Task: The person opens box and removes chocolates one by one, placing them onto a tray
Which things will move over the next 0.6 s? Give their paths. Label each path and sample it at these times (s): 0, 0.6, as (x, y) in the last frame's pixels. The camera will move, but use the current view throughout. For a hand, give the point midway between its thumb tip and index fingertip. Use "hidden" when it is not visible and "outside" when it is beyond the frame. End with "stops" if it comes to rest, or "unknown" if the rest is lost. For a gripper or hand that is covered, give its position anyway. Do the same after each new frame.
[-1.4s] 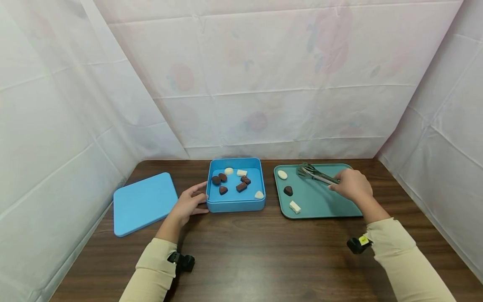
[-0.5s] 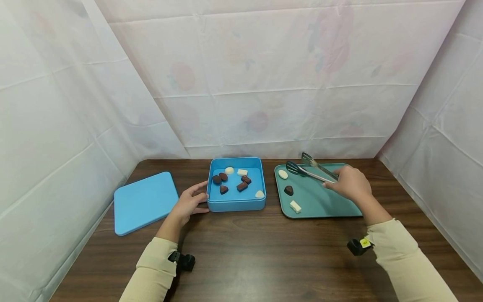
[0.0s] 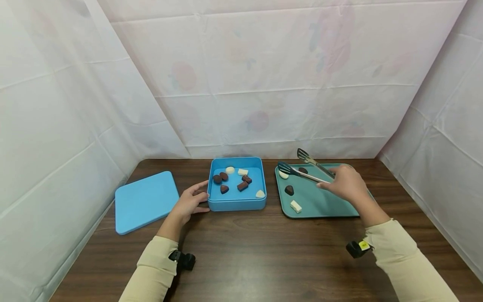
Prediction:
metal tongs: (312, 172) (303, 174)
right hand: (318, 179) (308, 181)

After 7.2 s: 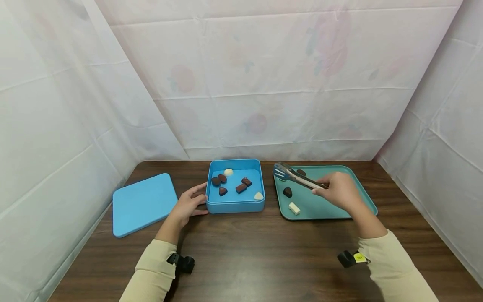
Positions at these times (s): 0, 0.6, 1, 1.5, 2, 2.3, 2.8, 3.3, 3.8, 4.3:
metal tongs: (300, 180) (319, 183) (329, 188) (335, 194) (334, 196) (333, 195) (330, 194) (320, 192) (309, 190) (295, 188)
right hand: (309, 187) (328, 193) (336, 199) (343, 206) (340, 208) (341, 207) (338, 205) (330, 201) (319, 198) (305, 195)

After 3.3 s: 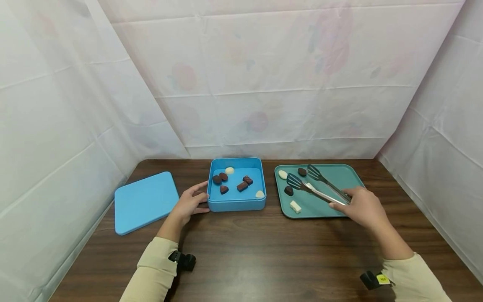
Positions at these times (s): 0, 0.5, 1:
metal tongs: (321, 190) (310, 189) (296, 186)
right hand: (331, 200) (320, 197) (307, 193)

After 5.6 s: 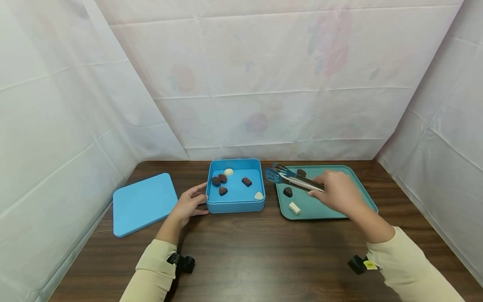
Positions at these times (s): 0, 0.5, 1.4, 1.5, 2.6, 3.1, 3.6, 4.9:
metal tongs: (297, 180) (311, 184) (333, 198) (336, 202) (345, 213) (346, 208) (337, 203) (310, 192)
brown rectangular chocolate: (277, 172) (290, 174) (310, 190) (312, 192) (316, 208) stops
right hand: (305, 189) (319, 193) (341, 209) (345, 213) (356, 224) (356, 218) (346, 212) (317, 201)

